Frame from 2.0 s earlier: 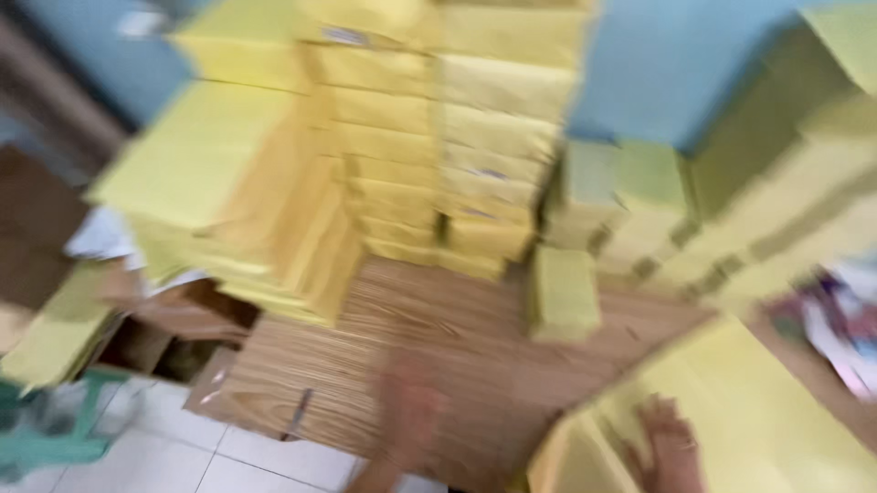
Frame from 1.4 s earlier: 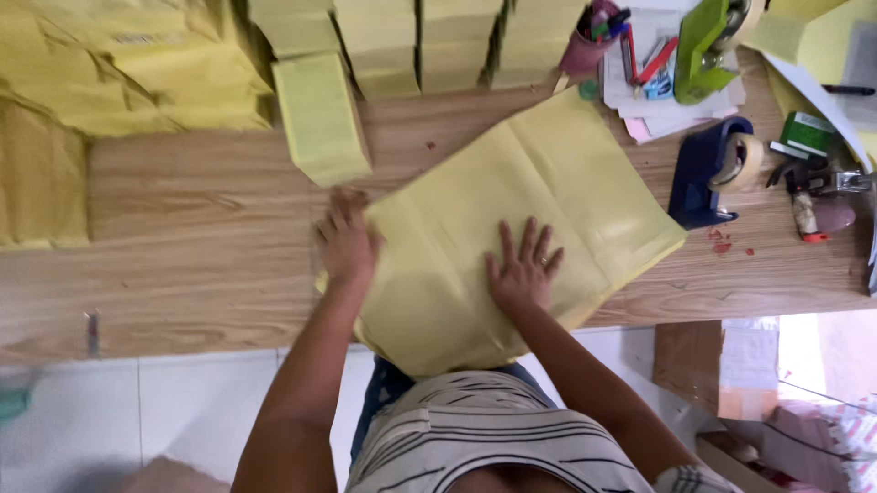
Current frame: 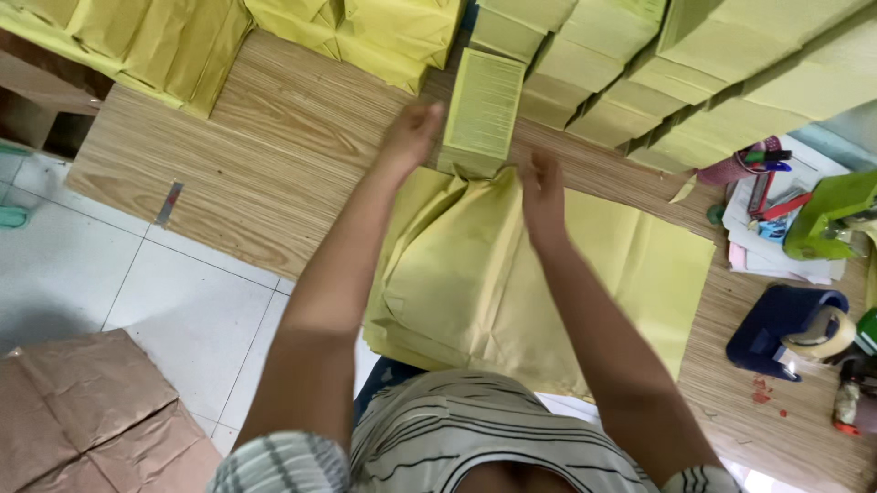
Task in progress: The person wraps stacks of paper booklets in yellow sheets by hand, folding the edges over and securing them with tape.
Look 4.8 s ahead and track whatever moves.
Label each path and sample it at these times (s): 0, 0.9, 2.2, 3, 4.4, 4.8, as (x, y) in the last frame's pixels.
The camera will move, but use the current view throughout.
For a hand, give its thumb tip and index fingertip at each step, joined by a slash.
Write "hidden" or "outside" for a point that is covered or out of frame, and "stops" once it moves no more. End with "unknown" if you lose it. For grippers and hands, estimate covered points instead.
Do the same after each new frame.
stack of printed booklets: (481, 110) (586, 229) (593, 243) (601, 250) (601, 250) (592, 252)
stack of printed booklets: hidden (484, 118) (484, 118) (478, 112) (582, 309) (591, 311)
left hand: (442, 108)/(426, 112) (544, 243)/(526, 164) (525, 157)/(499, 135) (475, 105)/(460, 114) (567, 290)/(532, 276) (572, 285)/(552, 252)
right hand: (523, 171)/(539, 156) (604, 256)/(611, 194) (617, 222)/(648, 203) (476, 102)/(487, 115) (615, 316)/(622, 306) (617, 320)/(632, 289)

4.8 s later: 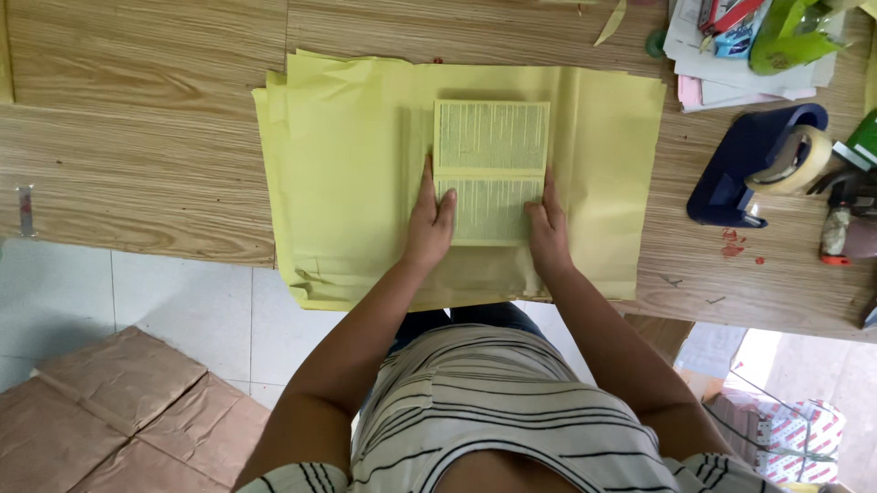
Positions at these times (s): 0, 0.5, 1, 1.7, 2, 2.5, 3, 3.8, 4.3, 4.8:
yellow paper wrapper: (459, 185) (459, 185) (459, 185) (462, 163) (462, 165) (464, 167) (546, 190) (499, 168) (495, 223) (482, 221)
left hand: (451, 186)/(426, 151) (389, 203)/(362, 164) (386, 191)/(363, 147) (385, 189)/(364, 146) unknown
right hand: (532, 211)/(547, 168) (581, 269)/(618, 247) (587, 275)/(610, 266) (590, 275)/(615, 281) (591, 275)/(621, 282) (613, 278)/(638, 281) (515, 262)/(510, 265) (489, 214)/(497, 142) (506, 222)/(519, 153) (496, 220)/(507, 150)

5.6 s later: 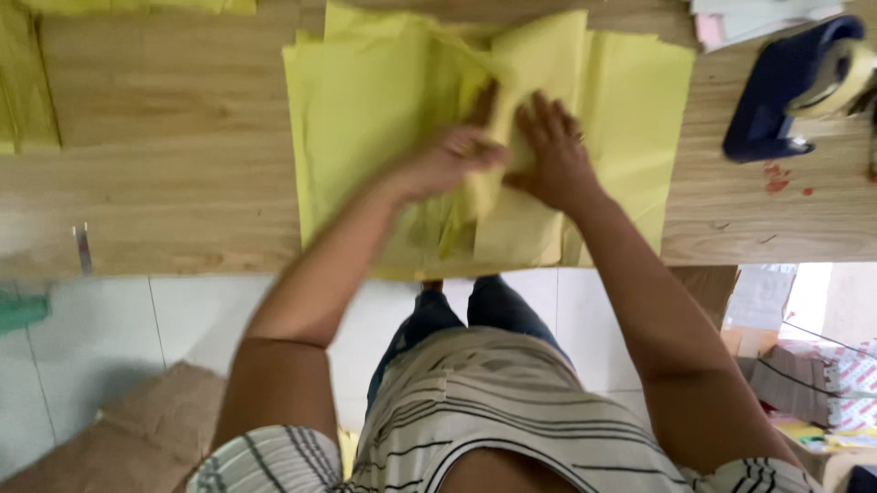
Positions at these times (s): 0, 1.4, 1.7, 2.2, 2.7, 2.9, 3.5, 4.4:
yellow paper wrapper: (514, 144) (520, 128) (515, 127) (513, 130) (515, 138) (513, 138) (505, 124) (501, 149)
left hand: (502, 156)/(491, 157) (569, 168)/(580, 135) (570, 173)/(582, 120) (573, 175)/(572, 123) (495, 82)/(459, 40) (504, 40)/(485, 15) (467, 22)/(456, 26) (493, 48)/(495, 49)
right hand: (515, 177)/(528, 108) (820, 130)/(804, 133) (709, 159)/(718, 174) (568, 139)/(576, 157) (547, 91)/(585, 64) (558, 45)/(577, 37) (579, 33)/(576, 29) (524, 50)/(537, 59)

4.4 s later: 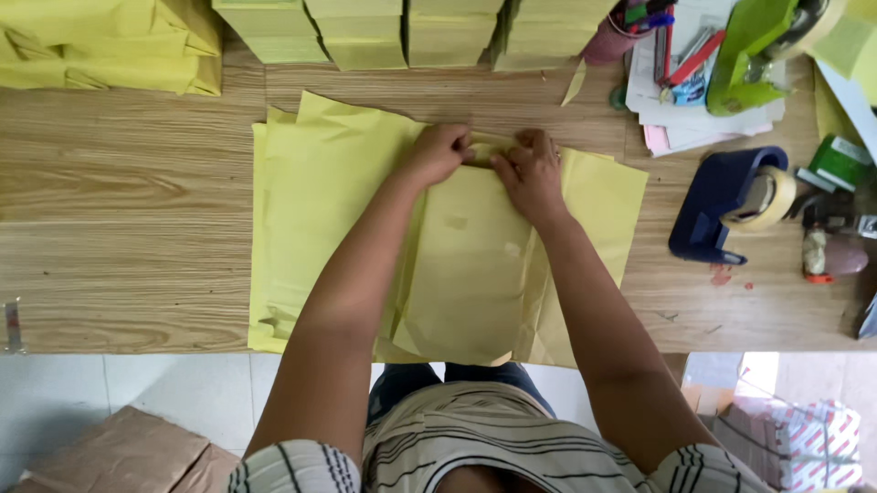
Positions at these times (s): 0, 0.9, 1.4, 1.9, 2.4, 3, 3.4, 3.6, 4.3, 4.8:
pile of yellow wrapping sheets: (356, 219) (356, 219) (356, 219) (356, 219) (448, 258) (455, 253) stops
yellow paper wrapper: (470, 246) (482, 277) (472, 284) (475, 288) (488, 256) (454, 257) (456, 248) (450, 262) (444, 266) (440, 279)
left hand: (464, 152)/(467, 153) (465, 192)/(455, 177) (460, 198)/(460, 165) (465, 197)/(470, 197) (503, 226)/(480, 209) (467, 162)/(454, 146) (442, 188)/(429, 183) (461, 195)/(449, 186) (471, 197)/(468, 173) (467, 224)/(460, 216)
right hand: (494, 157)/(507, 164) (756, 280)/(747, 288) (482, 180)/(477, 189) (470, 231)/(489, 256) (439, 321)/(468, 325) (495, 229)/(539, 205) (508, 231)/(533, 211) (497, 215)/(533, 192) (473, 230)/(485, 216) (474, 223)/(486, 227)

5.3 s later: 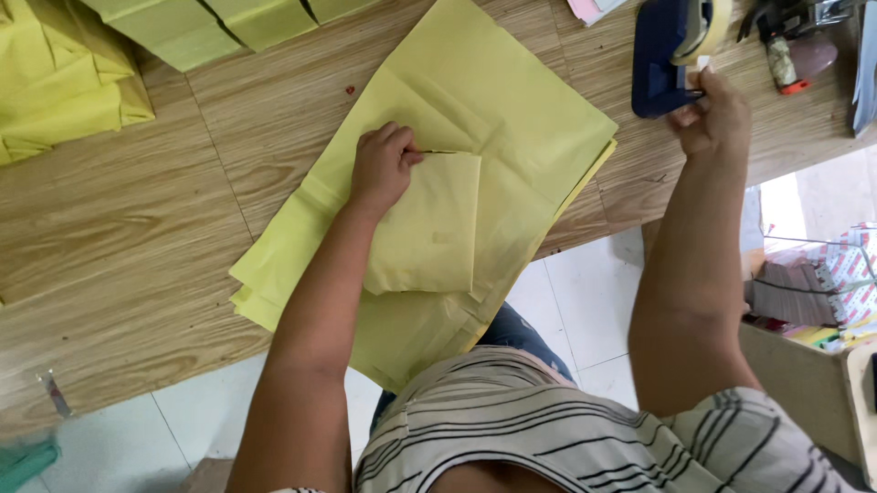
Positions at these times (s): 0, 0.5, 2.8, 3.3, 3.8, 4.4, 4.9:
pile of yellow wrapping sheets: (432, 192) (432, 192) (432, 192) (432, 192) (432, 192) (432, 192) (395, 189)
yellow paper wrapper: (428, 223) (425, 226) (163, 219) outside outside hidden hidden
left hand: (412, 153)/(407, 158) (403, 173)/(410, 131) (197, 275)/(161, 230) outside unknown
right hand: (723, 67)/(706, 82) (489, 131)/(482, 129) unknown

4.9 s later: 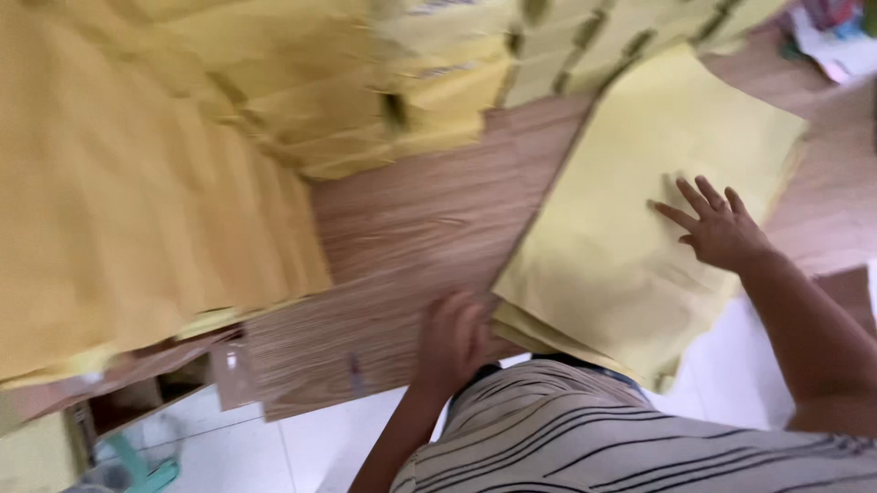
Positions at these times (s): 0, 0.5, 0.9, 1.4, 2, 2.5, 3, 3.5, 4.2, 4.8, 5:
pile of yellow wrapping sheets: (651, 219) (654, 199) (680, 187) (660, 185) (667, 188) stops
stack of printed booklets: outside outside outside outside outside outside outside outside (588, 6) (687, 155) (737, 144)
left hand: (482, 332)/(471, 307) (535, 270)/(551, 248) (573, 190)/(564, 156) (602, 222)/(574, 200) (526, 80)/(495, 57) (521, 87)/(489, 59) (538, 89)/(495, 51) (549, 92)/(507, 65) (531, 68)/(512, 83) (600, 150)/(598, 153) (667, 164)/(633, 165)
right hand: (673, 241)/(657, 201) (703, 254)/(700, 201) (711, 249)/(727, 211) (718, 200)/(721, 174) (599, 90)/(593, 58) (567, 94)/(578, 45) (555, 99)/(566, 51) (565, 105)/(576, 50) (669, 9)/(629, 44) (712, 170)/(694, 143) (767, 160)/(745, 129)

